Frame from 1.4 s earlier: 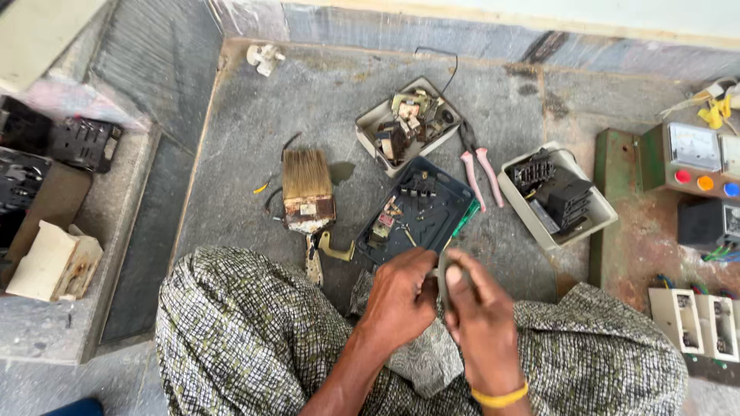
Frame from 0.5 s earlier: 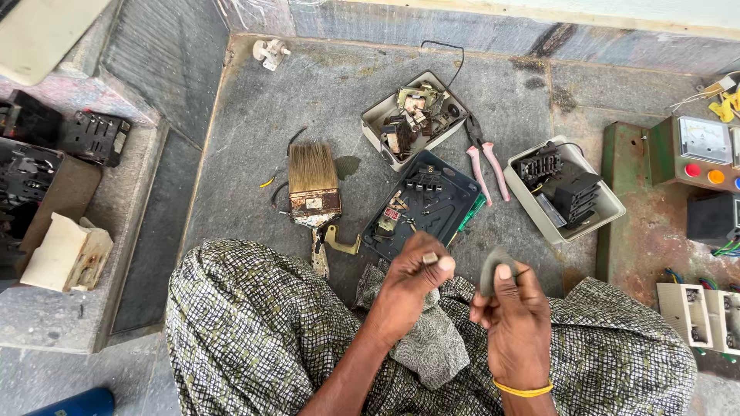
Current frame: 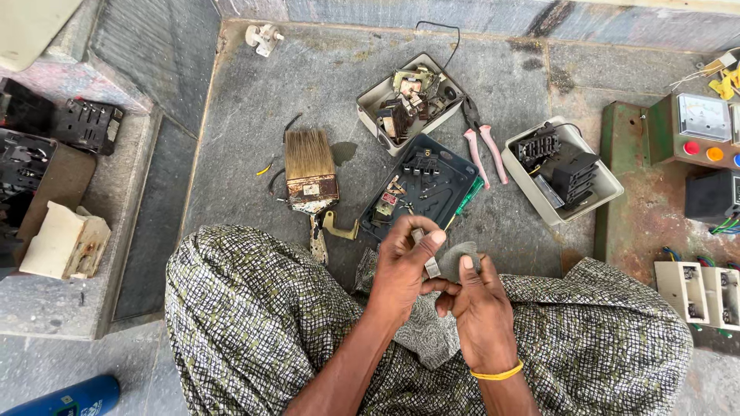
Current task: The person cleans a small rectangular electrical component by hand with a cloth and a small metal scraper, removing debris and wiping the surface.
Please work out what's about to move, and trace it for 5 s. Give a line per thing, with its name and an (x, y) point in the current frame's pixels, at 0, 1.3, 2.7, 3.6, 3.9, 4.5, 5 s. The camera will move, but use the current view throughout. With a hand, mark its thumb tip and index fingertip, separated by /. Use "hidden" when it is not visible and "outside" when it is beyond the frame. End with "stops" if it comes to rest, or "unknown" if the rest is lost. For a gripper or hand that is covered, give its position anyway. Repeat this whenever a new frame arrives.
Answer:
small rectangular metal component: (427, 254) hidden hidden hidden hidden (431, 259) (404, 242)
grey sandpaper scraper piece: (459, 259) (439, 271) (430, 292) (444, 271) (438, 282) (499, 247) (467, 235)
left hand: (436, 236)/(434, 239) (435, 239)/(443, 265) (428, 241)/(428, 266) (431, 247)/(436, 270) (427, 245)/(437, 267) (431, 237)/(431, 266) (376, 211)/(414, 246)
right hand: (468, 257)/(451, 260) (457, 266)/(451, 244) (437, 285)/(437, 263) (458, 266)/(453, 253) (447, 278)/(447, 261) (489, 247)/(488, 232) (422, 301)/(435, 281)

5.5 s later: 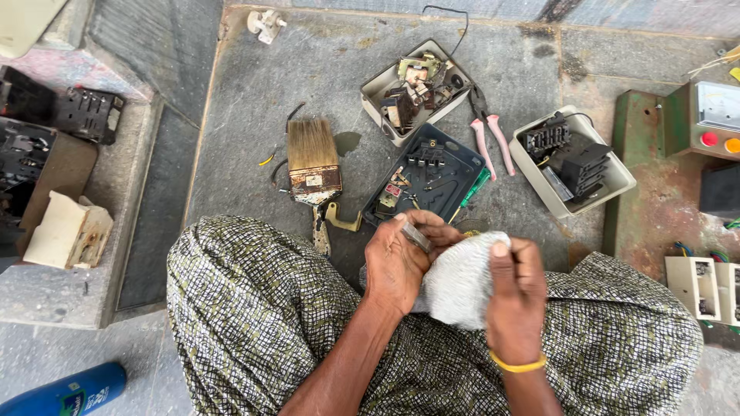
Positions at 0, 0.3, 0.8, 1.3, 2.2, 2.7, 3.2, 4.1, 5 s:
small rectangular metal component: (416, 237) (414, 237) (411, 238) hidden hidden hidden hidden hidden (466, 265)
grey patterned cloth rag: (460, 281) (423, 291) (418, 300) (414, 251) (416, 273) (430, 284) (417, 279) (450, 270) (484, 255)
left hand: (399, 217)/(431, 224) (409, 232)/(434, 230) (392, 217)/(438, 207) (383, 214)/(428, 215) (386, 214)/(425, 209) (400, 214)/(444, 232) (386, 214)/(427, 226) (448, 265)/(449, 251) (469, 272)/(465, 250)
right hand: (495, 250)/(488, 255) (421, 225)/(427, 217) (425, 255)/(431, 248) (408, 232)/(414, 222) (415, 267)/(419, 239) (437, 261)/(436, 263) (427, 271)/(431, 259) (447, 257)/(455, 249) (492, 224)/(485, 229)

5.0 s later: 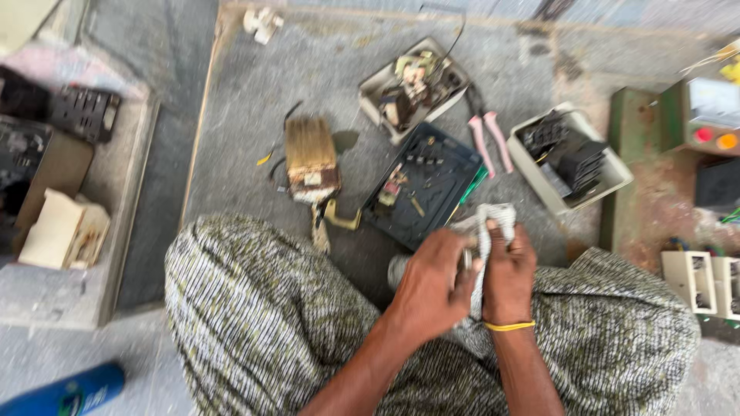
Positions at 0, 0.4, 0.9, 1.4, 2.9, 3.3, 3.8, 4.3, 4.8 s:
small rectangular metal component: (466, 260) (454, 253) (441, 246) (428, 238) hidden (420, 232) hidden hidden hidden
grey patterned cloth rag: (486, 248) (443, 260) (439, 271) (430, 290) (432, 265) (425, 274) (426, 275) (421, 263) (422, 254)
left hand: (469, 267)/(465, 245) (432, 230)/(444, 231) (428, 226)/(447, 227) (419, 226)/(442, 231) (410, 218)/(439, 218) (409, 221)/(433, 228) (409, 223)/(432, 231) (401, 216)/(425, 225) (406, 217)/(424, 220)
right hand: (492, 219)/(484, 224) (452, 230)/(455, 225) (449, 240)/(452, 235) (441, 269)/(445, 259) (447, 237)/(452, 221) (436, 257)/(442, 248) (434, 263)/(437, 253) (429, 260)/(430, 250) (426, 246)/(431, 238)

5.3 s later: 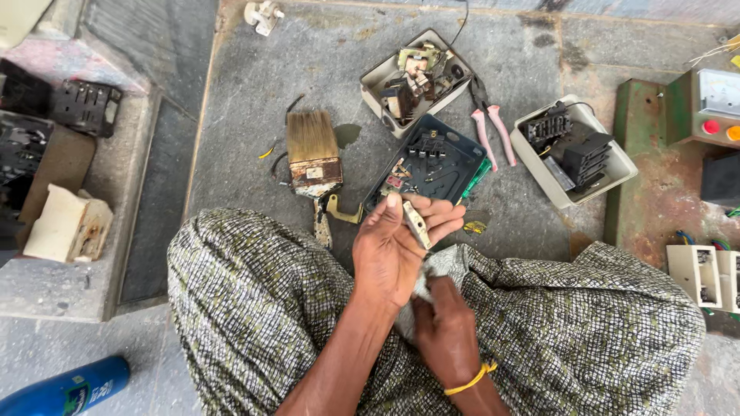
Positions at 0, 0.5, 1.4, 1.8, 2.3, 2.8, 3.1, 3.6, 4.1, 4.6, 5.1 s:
small rectangular metal component: (416, 225) (410, 241) (435, 236) (412, 240) (424, 251) (429, 251) (428, 253) (429, 254) (439, 247) stops
grey sandpaper scraper piece: (475, 222) (475, 222) (475, 222) (475, 222) (474, 225) (487, 228) (455, 248) (446, 258) stops
grey patterned cloth rag: (437, 277) (368, 265) stops
left hand: (387, 199)/(422, 207) (388, 202)/(429, 206) (422, 231)/(454, 212) (408, 226)/(416, 214) (422, 228)/(437, 232) (427, 233)/(438, 230) (408, 212)/(439, 233) (410, 216)/(437, 240) (415, 217)/(442, 240) stops
right hand: (419, 300)/(426, 287) (458, 267)/(459, 258) (442, 259)/(432, 248) (495, 215)/(496, 212) (472, 237)/(487, 215) (480, 229)/(494, 208) (453, 261)/(447, 263) (436, 259)/(439, 277) (438, 261)/(448, 283) (434, 259)/(446, 277) (437, 259)/(444, 276)

